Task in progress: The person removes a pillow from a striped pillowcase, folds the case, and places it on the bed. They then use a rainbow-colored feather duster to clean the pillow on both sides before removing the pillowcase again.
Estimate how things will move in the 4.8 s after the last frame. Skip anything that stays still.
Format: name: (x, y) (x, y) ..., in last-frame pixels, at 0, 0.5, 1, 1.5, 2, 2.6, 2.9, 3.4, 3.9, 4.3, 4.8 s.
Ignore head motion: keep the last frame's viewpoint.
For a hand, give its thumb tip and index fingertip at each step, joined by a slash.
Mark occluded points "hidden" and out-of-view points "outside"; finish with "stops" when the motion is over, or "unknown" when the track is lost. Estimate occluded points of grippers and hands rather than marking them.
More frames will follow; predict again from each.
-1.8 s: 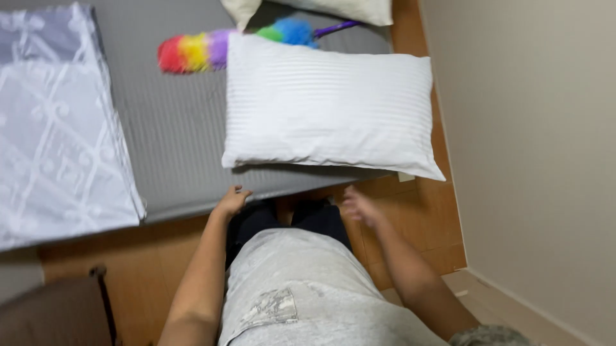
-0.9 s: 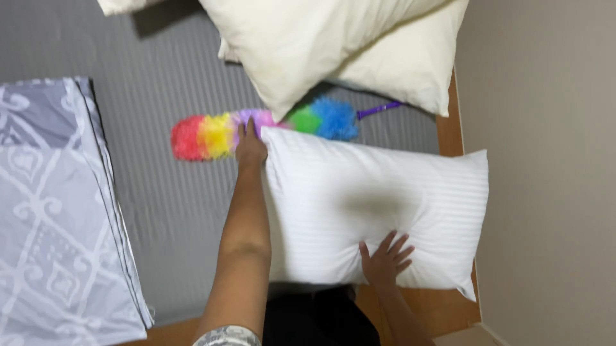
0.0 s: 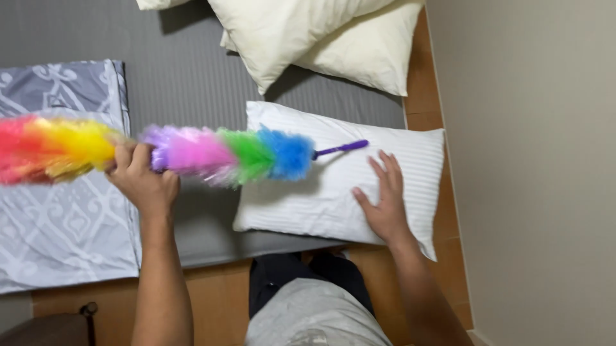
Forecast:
rainbow feather duster: (202, 154) (341, 236) (373, 273) (278, 295) (459, 288) (346, 276) (358, 291) (369, 293) (351, 266) (330, 294) (503, 335)
white striped pillow: (342, 183) (342, 183) (342, 183) (356, 221) (348, 242) (371, 311) (371, 311) (371, 311) (371, 311) (383, 300) outside
left hand: (169, 164)/(154, 148) (285, 211)/(272, 185) (259, 232)/(242, 230) (258, 237)/(275, 226) (301, 251)/(279, 236) (359, 257)/(370, 262) (359, 258)/(374, 264) (374, 273)/(378, 283) (322, 255)/(311, 240) (276, 261)/(289, 250) (268, 267)/(298, 249)
right hand: (353, 191)/(370, 160) (393, 281)/(397, 277) (375, 341)/(387, 323) (336, 345)/(326, 321) (437, 337)/(441, 321) outside outside outside (373, 327)/(372, 317) outside/(361, 326) outside/(467, 343)

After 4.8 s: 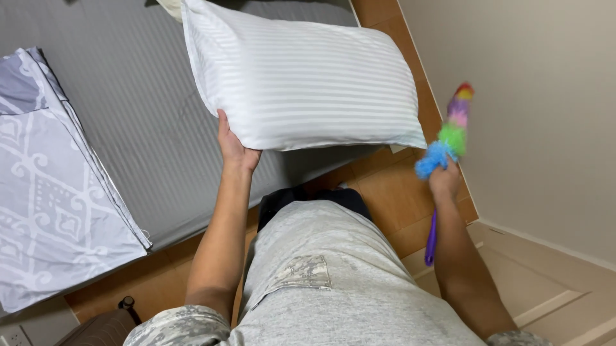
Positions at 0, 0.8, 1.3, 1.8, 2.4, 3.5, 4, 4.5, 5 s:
rainbow feather duster: (456, 123) (457, 110) (307, 103) (401, 84) (467, 150) (242, 115) (465, 102) (381, 136) (247, 172)
white striped pillow: (308, 85) (328, 109) (341, 106) (333, 106) (323, 104) (321, 112) (340, 115) (323, 112) (316, 100)
left hand: (217, 110)/(245, 98) (249, 185)/(241, 185) (294, 179)/(286, 152) (262, 159)/(268, 165) (255, 140)/(262, 140) (267, 193)/(261, 164) (251, 179)/(255, 179) (246, 177)/(254, 184) (234, 155)/(248, 154)
right hand: (431, 166)/(435, 152) (438, 167)/(445, 152) (366, 145)/(355, 130) (396, 160)/(403, 142) (446, 188)/(452, 174) (318, 158)/(300, 140) (437, 162)/(443, 149) (409, 193)/(408, 173) (336, 203)/(321, 183)

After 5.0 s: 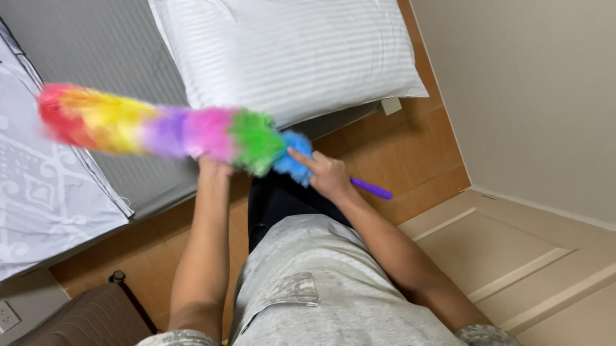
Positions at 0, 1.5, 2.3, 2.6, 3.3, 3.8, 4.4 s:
rainbow feather duster: (221, 136) (264, 16) outside outside outside (307, 72) outside
white striped pillow: (289, 50) (318, 33) (319, 47) (320, 49) (313, 57) (329, 34) (316, 22)
left hand: (207, 117)/(223, 117) (274, 125)/(273, 124) (281, 164)/(274, 167) (278, 164)/(273, 167) (262, 164)/(256, 166) (238, 114)/(249, 111) (232, 98)/(222, 98)
right hand: (319, 166)/(302, 146) (357, 54)/(332, 39) (372, 44)/(355, 27) (414, 38)/(406, 31) (441, 84)/(444, 61) (365, 141)/(359, 122) (479, 84)/(489, 55)

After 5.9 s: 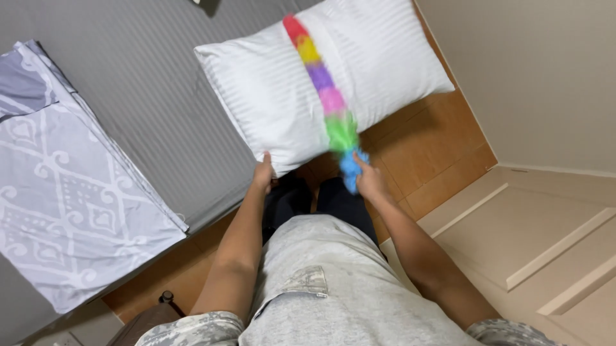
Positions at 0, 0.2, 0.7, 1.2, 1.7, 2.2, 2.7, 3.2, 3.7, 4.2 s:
rainbow feather duster: (333, 106) (347, 33) (284, 76) (284, 144) (330, 101) (378, 74) (411, 42) (459, 34) (453, 60) (310, 82)
white striped pillow: (322, 82) (320, 84) (343, 73) (344, 79) (346, 78) (347, 68) (335, 68) (333, 64) (359, 47) (352, 56)
left hand: (261, 153)/(270, 158) (266, 157)/(269, 167) (275, 183)/(279, 188) (271, 175)/(279, 181) (280, 136)/(291, 134) (285, 140)/(293, 142) (282, 151)/(287, 154) (285, 139)/(292, 139) (287, 91)/(304, 81) (277, 113)/(291, 113)
right hand: (364, 175)/(355, 152) (375, 134)/(374, 104) (348, 152)/(333, 126) (348, 197)/(330, 174) (357, 161)/(350, 145) (421, 125)/(408, 103) (445, 107)/(436, 89) (443, 110)/(443, 90) (446, 133)/(447, 114) (381, 125)/(375, 107)

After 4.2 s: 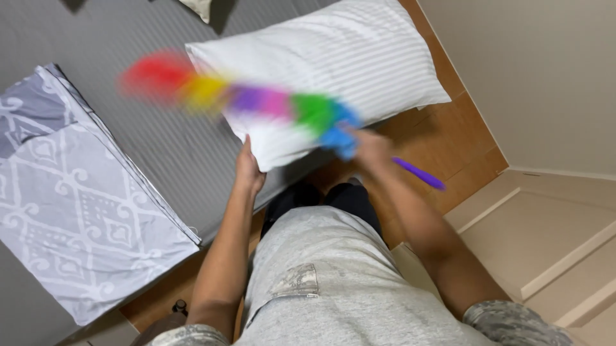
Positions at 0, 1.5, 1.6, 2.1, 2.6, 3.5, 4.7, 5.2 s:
rainbow feather duster: (281, 106) (306, 77) (379, 1) (266, 94) (223, 138) (468, 47) outside (372, 12)
white striped pillow: (322, 77) (332, 70) (326, 71) (325, 84) (316, 80) (332, 51) (357, 46) (326, 73)
left hand: (252, 136)/(267, 135) (279, 145)/(262, 156) (283, 149)/(270, 160) (281, 169)/(261, 169) (254, 153)/(268, 148) (244, 117)/(257, 108) (312, 139)/(307, 147) (287, 164)/(284, 172)
right hand: (354, 144)/(346, 126) (366, 97)/(361, 97) (417, 61)/(410, 53) (339, 104)/(322, 97) (313, 154)/(293, 141) (456, 107)/(457, 89) (395, 69)/(389, 50) (381, 78)/(377, 60)

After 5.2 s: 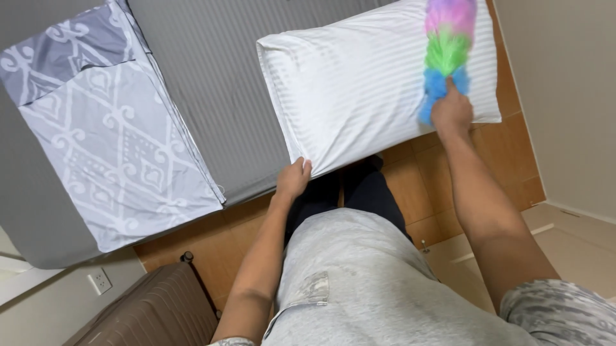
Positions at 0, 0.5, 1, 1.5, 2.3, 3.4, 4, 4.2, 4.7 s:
rainbow feather duster: (450, 27) (238, 121) (267, 121) (348, 64) (523, 116) (554, 16) (490, 28) (359, 77) (427, 60)
white striped pillow: (377, 82) (358, 95) (358, 95) (369, 90) (409, 61) outside (442, 27) (474, 13) (415, 43)
left hand: (307, 161)/(302, 167) (259, 121)/(282, 126) (278, 138)/(269, 139) (288, 149)/(295, 153) (279, 101)/(292, 101) (322, 11)/(305, 28) (330, 108)/(331, 108) (334, 85)/(344, 78) (328, 70)/(351, 63)
right hand: (433, 102)/(436, 81) (305, 175)/(308, 172) (329, 166)/(319, 142) (389, 131)/(390, 111) (491, 178)/(507, 163) (532, 43)/(527, 43) (468, 101)/(470, 102) (419, 134)/(417, 110) (429, 139)/(437, 116)

